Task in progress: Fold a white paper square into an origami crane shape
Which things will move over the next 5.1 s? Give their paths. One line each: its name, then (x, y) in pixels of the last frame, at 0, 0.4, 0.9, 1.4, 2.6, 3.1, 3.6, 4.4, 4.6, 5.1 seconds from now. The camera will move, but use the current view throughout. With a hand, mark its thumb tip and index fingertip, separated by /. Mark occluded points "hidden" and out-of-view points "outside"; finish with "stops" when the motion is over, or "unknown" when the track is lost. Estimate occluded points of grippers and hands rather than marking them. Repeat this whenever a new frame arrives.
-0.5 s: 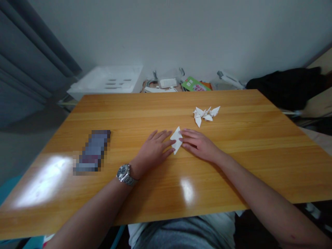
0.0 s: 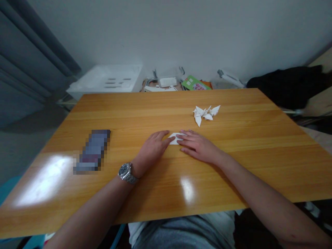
left hand: (168, 145)/(174, 138) (173, 147)/(175, 143) (176, 147)/(177, 144) (175, 143)/(175, 144) (176, 148)/(178, 140) (174, 150)/(176, 140) (165, 150)/(173, 141) (171, 146)/(174, 137) (172, 147)/(174, 141) (172, 146)/(175, 144)
right hand: (182, 150)/(176, 143) (182, 147)/(177, 145) (181, 147)/(178, 147) (181, 143)/(178, 144) (181, 147)/(176, 138) (182, 145)/(176, 138) (184, 144)/(177, 138) (186, 145)/(179, 142) (184, 148)/(178, 144) (183, 145)/(179, 144)

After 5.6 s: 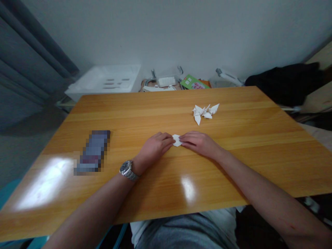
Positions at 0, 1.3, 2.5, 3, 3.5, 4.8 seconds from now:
white folded paper sheet: (176, 140) (179, 139) (177, 140) (176, 139) (176, 138) (175, 133)
left hand: (172, 145)/(175, 144) (173, 141)/(176, 136) (177, 146)/(176, 142) (176, 145)/(175, 143) (175, 143)/(175, 143) (173, 143)/(177, 136)
right hand: (183, 145)/(179, 144) (184, 136)/(184, 138) (182, 144)/(179, 144) (180, 144)/(179, 145) (181, 142)/(180, 143) (181, 147)/(177, 137)

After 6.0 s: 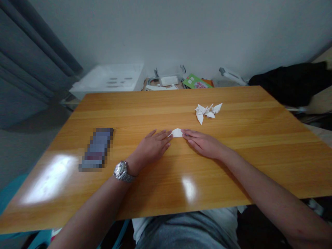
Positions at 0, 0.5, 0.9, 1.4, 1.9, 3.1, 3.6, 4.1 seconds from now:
left hand: (169, 145)/(174, 138) (176, 146)/(178, 136) (181, 150)/(181, 136) (182, 149)/(181, 136) (182, 149)/(180, 135) (176, 148)/(180, 139) (173, 143)/(179, 139) (177, 146)/(180, 139)

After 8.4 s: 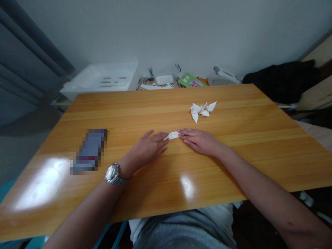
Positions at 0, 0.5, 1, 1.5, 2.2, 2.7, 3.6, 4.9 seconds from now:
white folded paper sheet: (173, 136) (173, 135) (173, 133) (174, 133) (175, 139) (174, 140) (176, 142) (175, 143)
left hand: (166, 148)/(170, 141) (166, 147)/(169, 141) (170, 146)/(176, 136) (170, 146)/(174, 135) (172, 146)/(175, 139) (173, 145)/(175, 142) (172, 142)/(174, 143) (174, 143)/(173, 145)
right hand: (185, 141)/(178, 138) (184, 142)/(177, 137) (181, 145)/(176, 136) (181, 144)/(175, 137) (180, 141)/(177, 142) (180, 142)/(176, 143) stops

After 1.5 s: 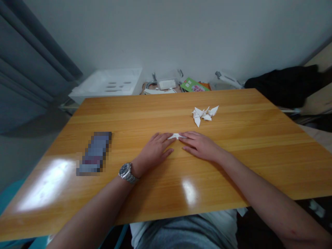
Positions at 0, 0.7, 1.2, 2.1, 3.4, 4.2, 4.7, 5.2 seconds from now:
white folded paper sheet: (176, 136) (177, 143) stops
left hand: (172, 150)/(176, 139) (174, 149)/(178, 143) (175, 148)/(177, 146) (175, 146)/(176, 146) (177, 146)/(175, 148) (173, 143)/(172, 145) (177, 147)/(174, 149) (173, 144)/(173, 145)
right hand: (183, 147)/(177, 140) (182, 145)/(179, 146) (182, 145)/(179, 146) (181, 145)/(178, 144) (180, 146)/(181, 146) (185, 141)/(185, 144) (180, 145)/(180, 145) (182, 141)/(182, 143)

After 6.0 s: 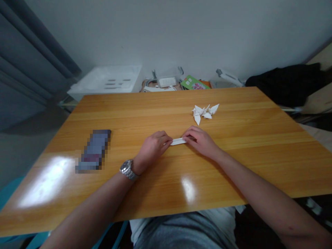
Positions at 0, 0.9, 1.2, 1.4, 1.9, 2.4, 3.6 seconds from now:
left hand: (172, 142)/(171, 143) (176, 144)/(176, 144) (175, 144)/(176, 143) (174, 143)/(175, 142) (175, 143)/(175, 143) (174, 143)/(175, 143) (179, 152)/(180, 142)
right hand: (183, 138)/(184, 140) (181, 143)/(180, 140) (181, 143)/(180, 141) (181, 140)/(180, 141) (180, 142)/(179, 142) (179, 143)/(178, 145) (185, 144)/(177, 136)

